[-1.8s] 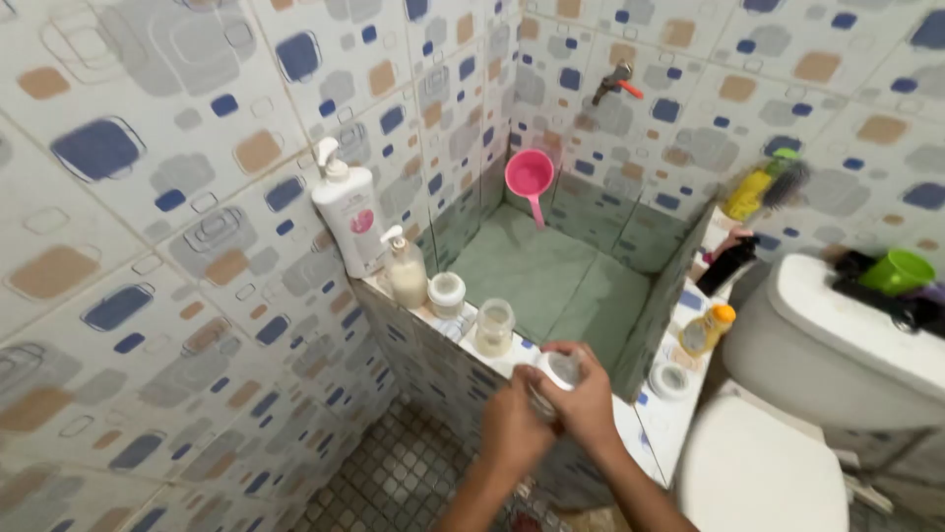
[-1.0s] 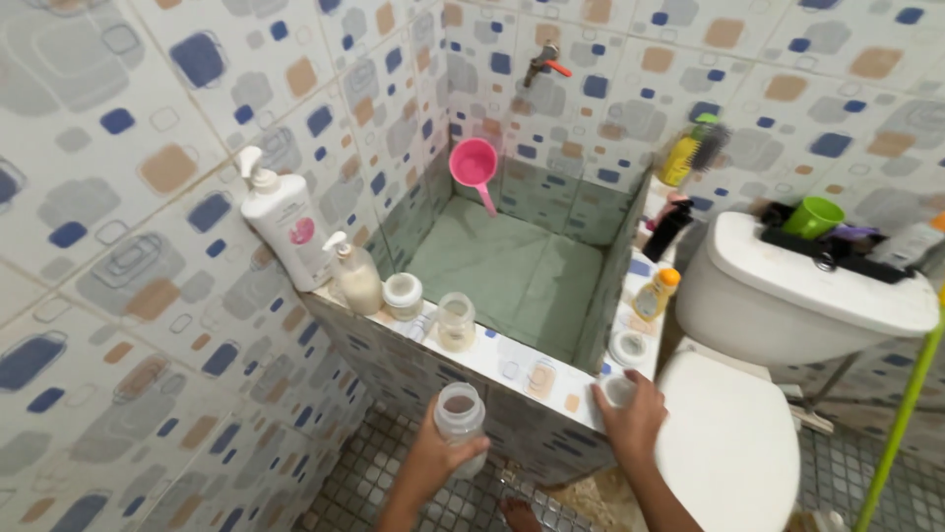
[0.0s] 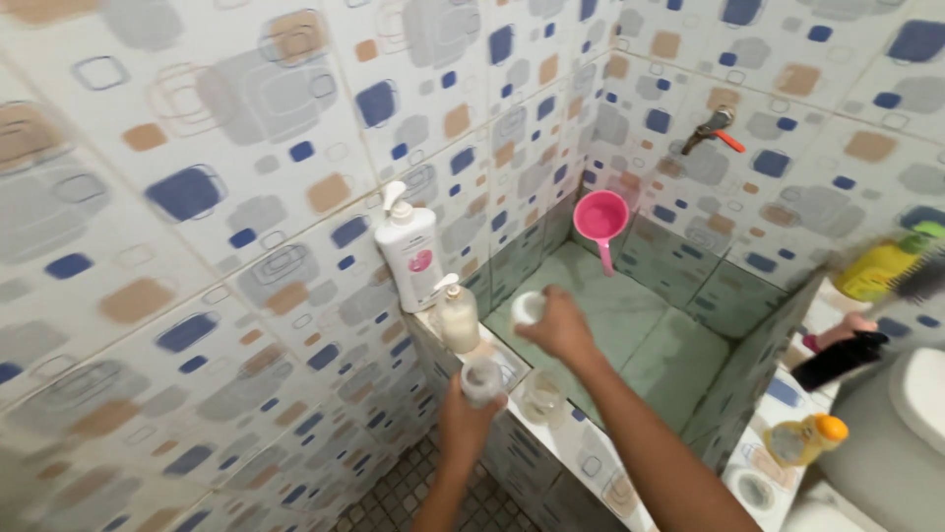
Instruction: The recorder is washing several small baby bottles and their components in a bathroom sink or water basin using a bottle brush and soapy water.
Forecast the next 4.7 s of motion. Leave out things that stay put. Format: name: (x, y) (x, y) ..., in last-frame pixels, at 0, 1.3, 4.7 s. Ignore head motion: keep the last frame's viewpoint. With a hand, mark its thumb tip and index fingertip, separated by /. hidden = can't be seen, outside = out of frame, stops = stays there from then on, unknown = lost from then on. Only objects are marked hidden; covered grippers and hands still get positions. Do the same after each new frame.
pink plastic water dipper: (601, 219) (601, 219) (577, 262)
tall clear baby bottle: (481, 383) (515, 353) (515, 353)
short clear baby bottle: (529, 318) (554, 516) (396, 245)
white bottle ring with nipple: (529, 307) (574, 497) hidden
left hand: (505, 396)/(478, 371) (564, 522)/(554, 472) (433, 283)/(383, 256)
right hand: (518, 329)/(546, 293) (549, 476)/(566, 458) (618, 294)/(623, 303)

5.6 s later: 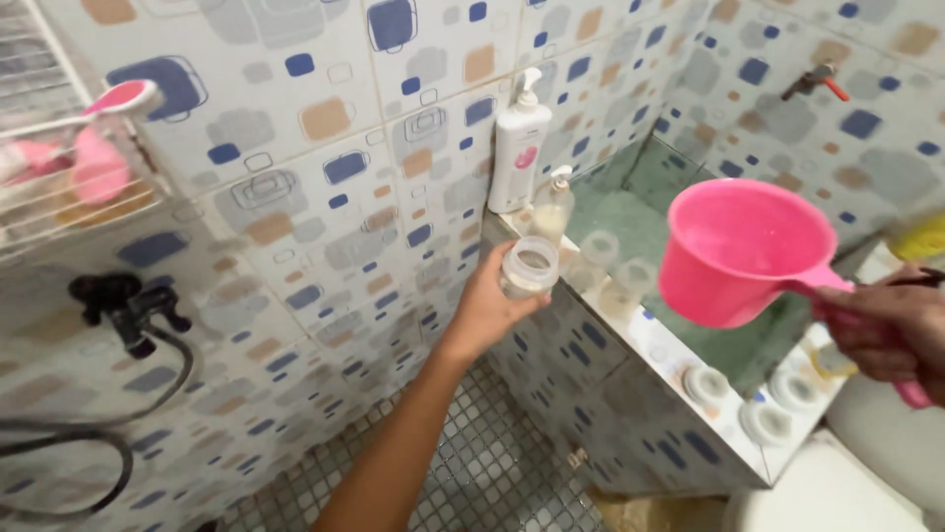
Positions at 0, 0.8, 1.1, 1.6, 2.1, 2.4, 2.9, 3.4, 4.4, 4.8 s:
pink plastic water dipper: (743, 251) (658, 438) (656, 435) (643, 437) (636, 463) (661, 486) (740, 508) (735, 495) (715, 302) (669, 308)
short clear baby bottle: (529, 269) (533, 436) (532, 440) (526, 443) (503, 459) (486, 450) (634, 370) (668, 358) stops
clear baby bottle with markings: (628, 288) (628, 288) (628, 288) (628, 288) (628, 288) (628, 288) (628, 288) (628, 288) (609, 333) (576, 340)
left hand: (550, 300)/(522, 246) (544, 455)/(533, 395) (541, 463)/(531, 401) (539, 470)/(524, 405) (500, 425)/(522, 437) (479, 427)/(509, 450) (639, 390)/(612, 354) (636, 365)/(601, 322) (619, 351)/(596, 306) (588, 363)/(569, 320)
right hand: (832, 295)/(825, 326) (709, 473)/(745, 507) (707, 486)/(737, 491) (680, 502)/(713, 489) (692, 519)/outside outside outside outside (760, 356)/(773, 349) (710, 362)/(729, 341)

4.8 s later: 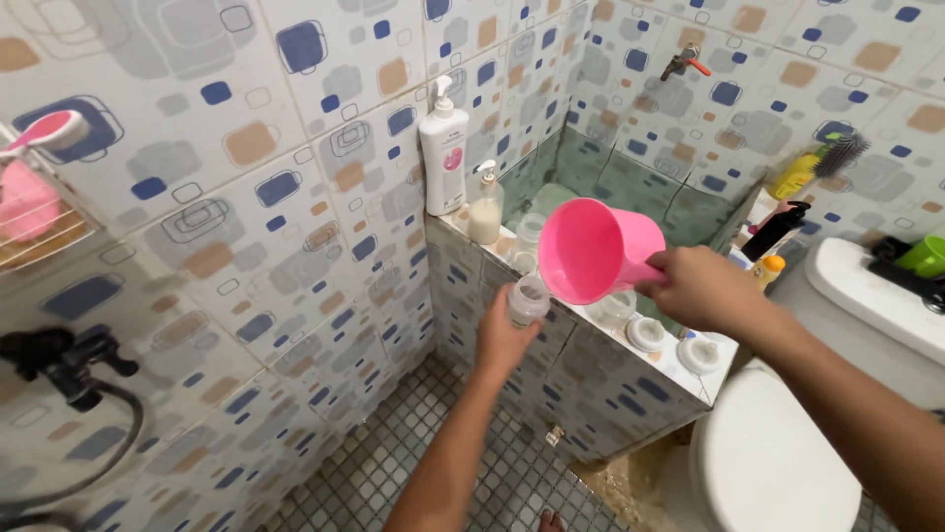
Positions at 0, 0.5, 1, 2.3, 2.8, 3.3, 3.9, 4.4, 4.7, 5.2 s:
pink plastic water dipper: (598, 251) (584, 265) (577, 259) (685, 340) (695, 226) (625, 297) (636, 227) (541, 247) (498, 289) (472, 298)
tall clear baby bottle: (527, 241) (527, 241) (527, 241) (527, 241) (527, 241) (527, 241) (521, 234) (466, 281) (420, 345) (410, 382)
clear baby bottle with markings: (527, 301) (515, 321) (514, 342) (468, 424) (546, 270) (578, 264) stops
left hand: (541, 320)/(518, 285) (531, 339)/(508, 303) (528, 360)/(504, 318) (464, 410)/(490, 426) (560, 300)/(520, 278) (574, 314)/(547, 283) (538, 254)/(508, 235) (483, 298)/(449, 270) (444, 356)/(408, 327) (438, 391)/(406, 363)
right hand: (638, 290)/(653, 270) (629, 314)/(638, 300) (621, 337)/(634, 326) (680, 444)/(694, 441) (700, 296)/(705, 288) (625, 324)/(632, 323) (678, 253)/(684, 271) (594, 253)/(616, 265) (541, 301)/(567, 300) (513, 325)/(532, 306)

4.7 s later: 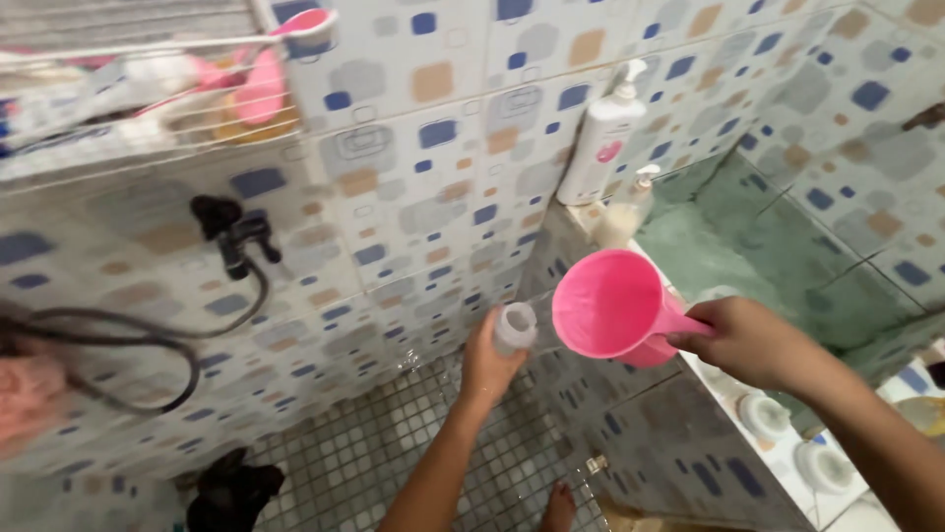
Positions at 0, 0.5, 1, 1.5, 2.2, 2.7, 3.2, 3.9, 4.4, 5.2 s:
pink plastic water dipper: (616, 306) (590, 306) (579, 291) (551, 288) (621, 406) (788, 426) (787, 305) (763, 325) (847, 361) (735, 459)
tall clear baby bottle: (514, 330) (491, 360) (497, 351) (496, 367) (471, 415) (571, 301) (649, 261) (674, 256) stops
white bottle ring with nipple: (763, 415) (763, 415) (763, 415) (763, 415) (763, 415) (763, 415) (763, 415) (724, 413) (665, 365) (641, 442)
left hand: (528, 347)/(502, 305) (511, 378)/(489, 338) (509, 379)/(483, 335) (510, 383)/(486, 346) (471, 396)/(490, 420) (577, 303)/(556, 294) (655, 282)/(633, 246) (713, 438)/(732, 414) (629, 352)/(661, 356) (633, 445)/(632, 413)
right hand: (663, 337)/(689, 345) (627, 351)/(651, 339) (611, 354)/(632, 341) (602, 387)/(607, 378) (647, 486)/(655, 453) (754, 479)/(768, 469) (781, 367)/(784, 369) (796, 360)/(800, 380) outside/(926, 439) (816, 517)/outside

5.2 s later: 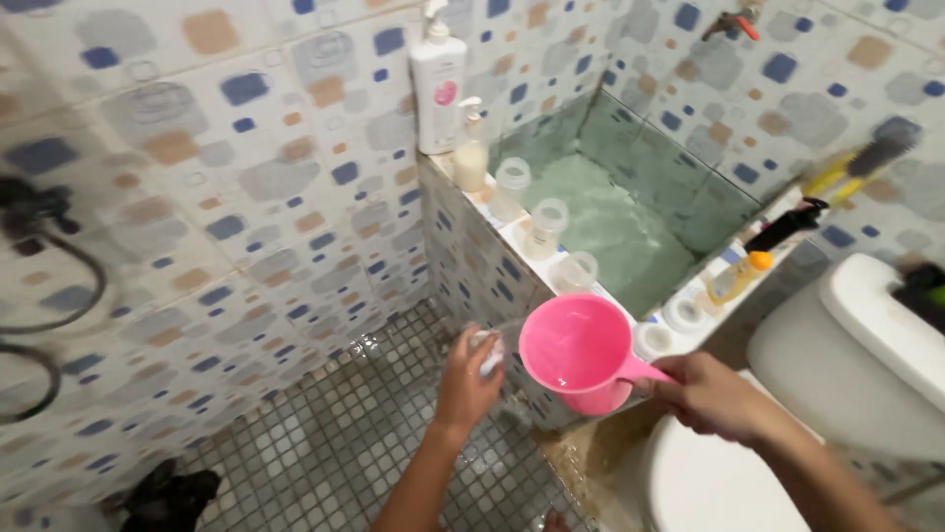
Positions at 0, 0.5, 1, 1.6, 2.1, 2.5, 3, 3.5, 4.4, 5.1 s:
pink plastic water dipper: (579, 352) (683, 465) (727, 493) (682, 457) (648, 426) (713, 479) (696, 469) (676, 458) (466, 363) (448, 341)
white bottle ring with nipple: (653, 340) (653, 340) (648, 340) (578, 430) (556, 416) (655, 352) (668, 347) (681, 342) stops
white bottle ring with nipple: (486, 352) (613, 321) (627, 318) stops
white bottle ring with nipple: (684, 313) (684, 313) (684, 313) (684, 313) (684, 313) (684, 313) (656, 310) (562, 389) (431, 399) (425, 387)
left hand: (501, 363)/(497, 334) (618, 351)/(619, 305) (659, 367)/(663, 329) (553, 405)/(581, 407) (568, 428)/(567, 407) (678, 384)/(681, 324) (675, 332)/(673, 293) (533, 372)/(560, 371) (411, 390)/(433, 373) (403, 382)/(427, 360)
right hand: (640, 382)/(646, 398) outside outside (723, 520)/(723, 495) (702, 484)/(698, 482) outside unknown

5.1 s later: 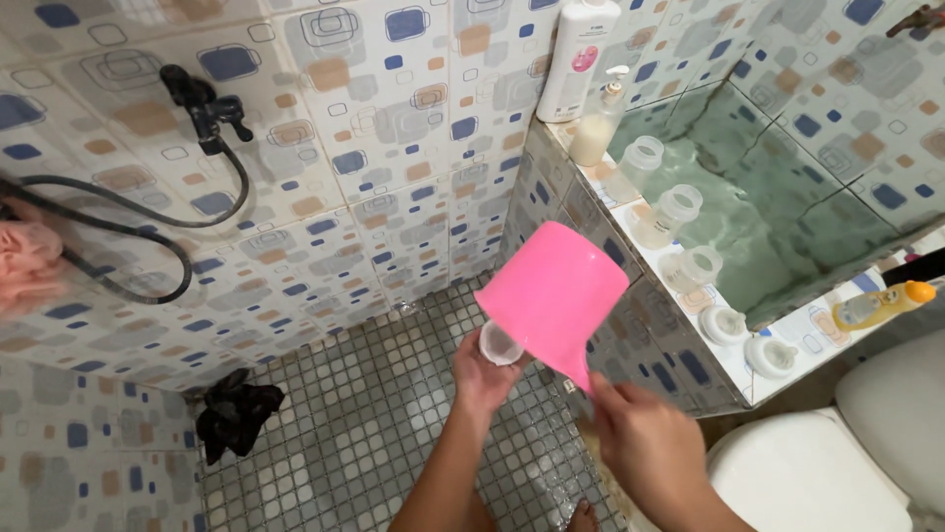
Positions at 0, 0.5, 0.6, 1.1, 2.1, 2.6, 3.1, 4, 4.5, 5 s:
pink plastic water dipper: (554, 297) (742, 335) (779, 356) (884, 382) (721, 231) (703, 220) stops
white bottle ring with nipple: (723, 324) (723, 324) (723, 324) (723, 324) (723, 324) (723, 324) (723, 324) (723, 324) (723, 324) (701, 301)
white bottle ring with nipple: (501, 343) (505, 334) (506, 334) (517, 353) (745, 336) (758, 323) (769, 311) (812, 316) stops
green plastic cup: outside outside outside outside outside outside outside outside (895, 260) (914, 341)
left hand: (477, 335)/(502, 319) (501, 327)/(493, 306) (518, 338)/(499, 309) (522, 345)/(499, 331) (771, 343)/(748, 331) (760, 347)/(768, 305) (763, 342)/(770, 286) outside (776, 252)/(763, 208) (695, 355)/(702, 312)
right hand: (599, 414)/(591, 377) (726, 447)/(751, 422) (768, 464)/(792, 439) outside/(924, 472) (748, 230)/(737, 239) outside/(922, 402) outside outside (845, 311)/(868, 228) (860, 381)/(931, 333)

